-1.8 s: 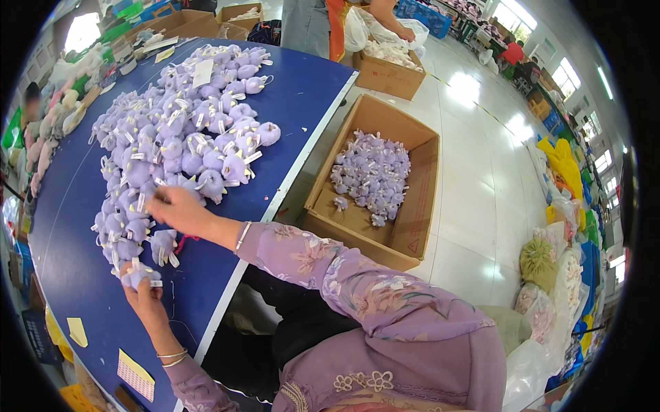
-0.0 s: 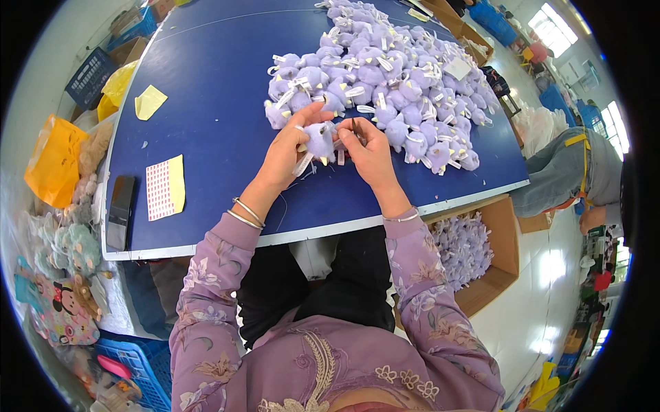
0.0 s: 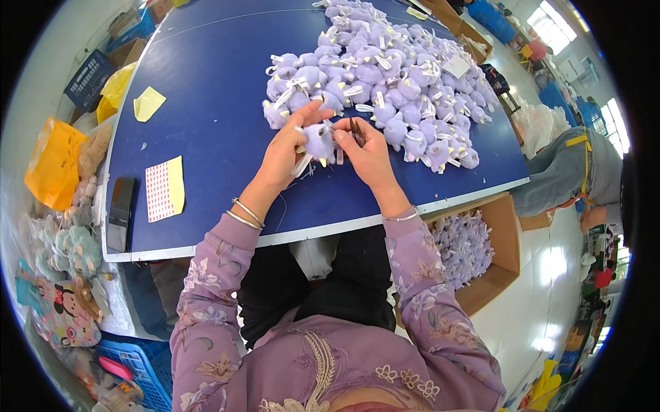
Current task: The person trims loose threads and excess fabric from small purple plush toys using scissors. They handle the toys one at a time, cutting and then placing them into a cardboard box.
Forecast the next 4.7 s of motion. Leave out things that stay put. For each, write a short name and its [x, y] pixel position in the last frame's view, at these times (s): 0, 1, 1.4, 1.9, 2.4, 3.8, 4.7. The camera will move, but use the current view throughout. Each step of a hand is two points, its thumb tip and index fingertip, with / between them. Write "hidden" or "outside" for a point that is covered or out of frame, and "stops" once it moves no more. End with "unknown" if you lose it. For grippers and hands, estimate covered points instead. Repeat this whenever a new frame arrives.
small scissors with pink ribbon: [357, 133] [347, 138] [349, 137] [329, 138] [326, 130] [325, 129] [349, 135]
small purple plush toy: [319, 141] [319, 131] [317, 132] [300, 132] [294, 126] [303, 132] [328, 134]
left hand: [303, 138]/[321, 107] [327, 141]/[322, 128] [320, 139]/[317, 124] [311, 138]/[305, 125] [304, 132]/[298, 119] [305, 140]/[308, 115] [311, 127]/[311, 126]
right hand: [338, 133]/[336, 130] [337, 136]/[338, 131] [332, 138]/[332, 133] [321, 143]/[325, 140] [320, 140]/[320, 139] [317, 136]/[323, 133] [336, 139]/[339, 141]

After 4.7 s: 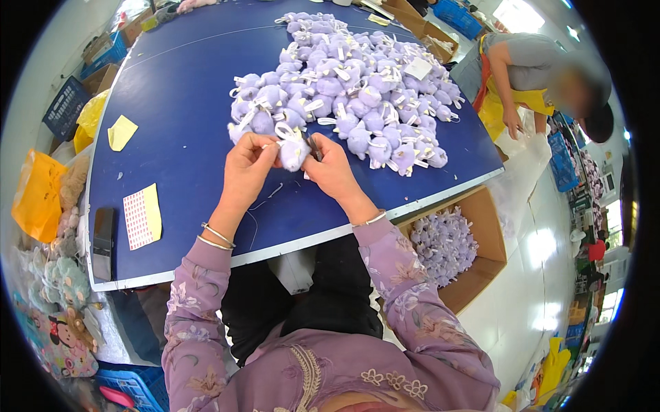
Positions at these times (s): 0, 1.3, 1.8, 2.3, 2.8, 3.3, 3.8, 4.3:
small scissors with pink ribbon: [313, 149] [270, 131] [270, 128] [286, 121] [277, 126] [297, 132] [304, 120] [309, 121]
small purple plush toy: [293, 150] [255, 147] [250, 139] [263, 135] [265, 144] [276, 140] stops
left hand: [275, 145]/[275, 144] [246, 128]/[248, 127] [231, 125]/[240, 129] [243, 126]/[251, 120] [251, 131]/[259, 117] [263, 146]/[272, 121] [265, 139]/[278, 116] [271, 133]/[282, 127]
right hand: [301, 154]/[304, 156] [258, 157]/[265, 136] [257, 157]/[257, 146] [267, 136]/[266, 133] [266, 140]/[265, 144] [283, 137]/[280, 144] [295, 126]/[291, 127] [296, 127]/[293, 133]

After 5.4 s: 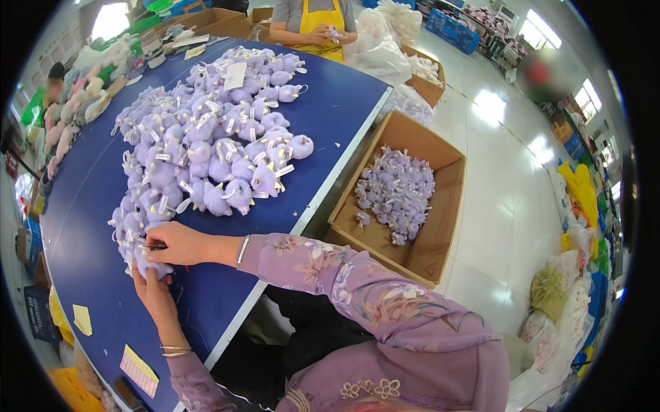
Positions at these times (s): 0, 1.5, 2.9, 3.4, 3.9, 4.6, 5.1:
small scissors with pink ribbon: [156, 246] [152, 244] [216, 148] [145, 245] [143, 252] [147, 248] [151, 252]
small purple plush toy: [152, 263] [152, 263] [391, 31] hidden hidden hidden hidden
left hand: [149, 266]/[141, 252] [158, 266]/[148, 252] [127, 272]/[112, 262] [130, 268]/[132, 260] [128, 268]/[128, 249] [137, 266]/[138, 260] [135, 264]/[149, 259]
right hand: [152, 261]/[155, 251] [151, 257]/[157, 257] [201, 130]/[176, 142] [142, 256]/[146, 247] [151, 277]/[143, 258] [143, 256]/[146, 257] [150, 268]/[148, 262]

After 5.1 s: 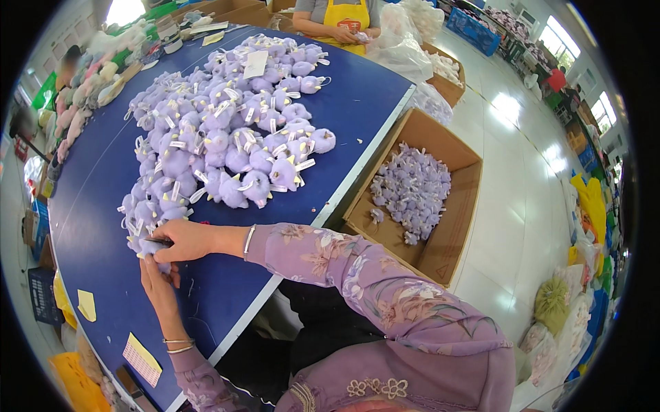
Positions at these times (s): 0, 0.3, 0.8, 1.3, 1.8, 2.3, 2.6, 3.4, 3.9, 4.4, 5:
small scissors with pink ribbon: [161, 242] [164, 233] [171, 217] [222, 144] [181, 219] [177, 217] [176, 210] [177, 207] [181, 188] [174, 217] [156, 226]
small purple plush toy: [153, 250] [158, 247] [159, 239] [295, 69] hidden hidden hidden hidden hidden hidden hidden
small purple plush toy: hidden hidden [134, 249] [136, 245] [168, 238] [164, 242] [170, 241] [170, 240] hidden hidden hidden
small purple plush toy: hidden hidden hidden hidden hidden hidden hidden [135, 246] [157, 237] [169, 238] [144, 251]
left hand: [144, 254]/[159, 249] [147, 251]/[165, 250] [150, 251]/[163, 234] [139, 251]/[125, 240] [177, 249]/[159, 232] [175, 249]/[153, 232] [179, 251]/[154, 230] [176, 254]/[151, 231] [162, 240]/[147, 230] [170, 250]/[155, 224] [144, 252]/[141, 246]
right hand: [160, 259]/[157, 252] [163, 261]/[161, 249] [166, 232]/[170, 237] [232, 132]/[188, 133] [180, 241]/[174, 223] [175, 243]/[169, 229] [167, 226]/[172, 223] [168, 217]/[175, 218] [171, 199]/[173, 208] [168, 235]/[172, 233] [157, 234]/[159, 231]

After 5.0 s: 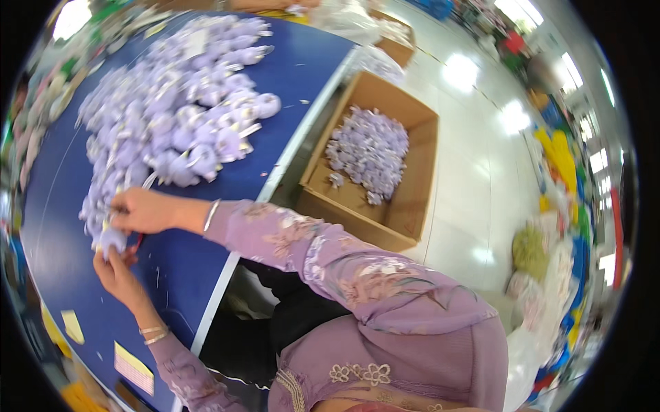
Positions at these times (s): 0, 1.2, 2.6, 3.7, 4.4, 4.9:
small scissors with pink ribbon: [120, 211] [389, 233] hidden [500, 348] [544, 226] [500, 126]
left hand: [111, 241]/[108, 237] [164, 287]/[137, 269] [180, 305]/[155, 278] [374, 196]/[366, 212] [459, 163]/[454, 170] [494, 159]/[486, 164]
right hand: [120, 218]/[123, 216] [371, 236]/[378, 233] [418, 348]/[421, 355] [496, 344]/[489, 346] [541, 222]/[536, 228] [499, 125]/[498, 131]

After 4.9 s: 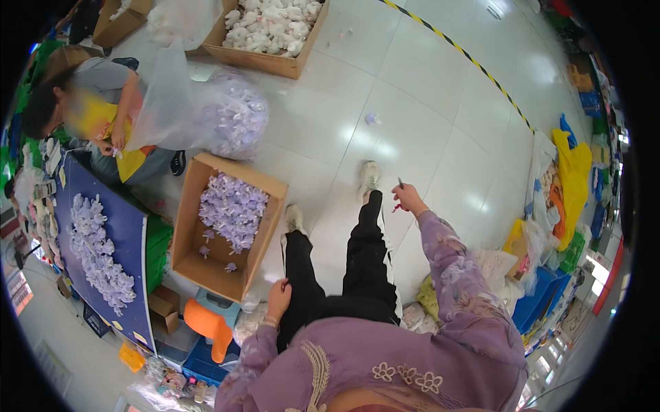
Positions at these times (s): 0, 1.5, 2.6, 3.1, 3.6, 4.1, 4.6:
small scissors with pink ribbon: [401, 187] [377, 146] [231, 218] [345, 238] [261, 300] [261, 332] [233, 345]
small purple plush toy: [371, 119] [374, 145] hidden hidden hidden hidden hidden
left hand: [288, 285]/[286, 281] [358, 295]/[335, 294] [360, 288]/[348, 289] [315, 323]/[315, 317] [296, 364]/[290, 356] [275, 374]/[274, 371] [263, 370]/[264, 367]
right hand: [395, 189]/[393, 193] [367, 147]/[376, 139] [235, 233]/[231, 216] [343, 249]/[356, 242] [267, 310]/[274, 306] [269, 340]/[273, 335] [236, 351]/[236, 344]

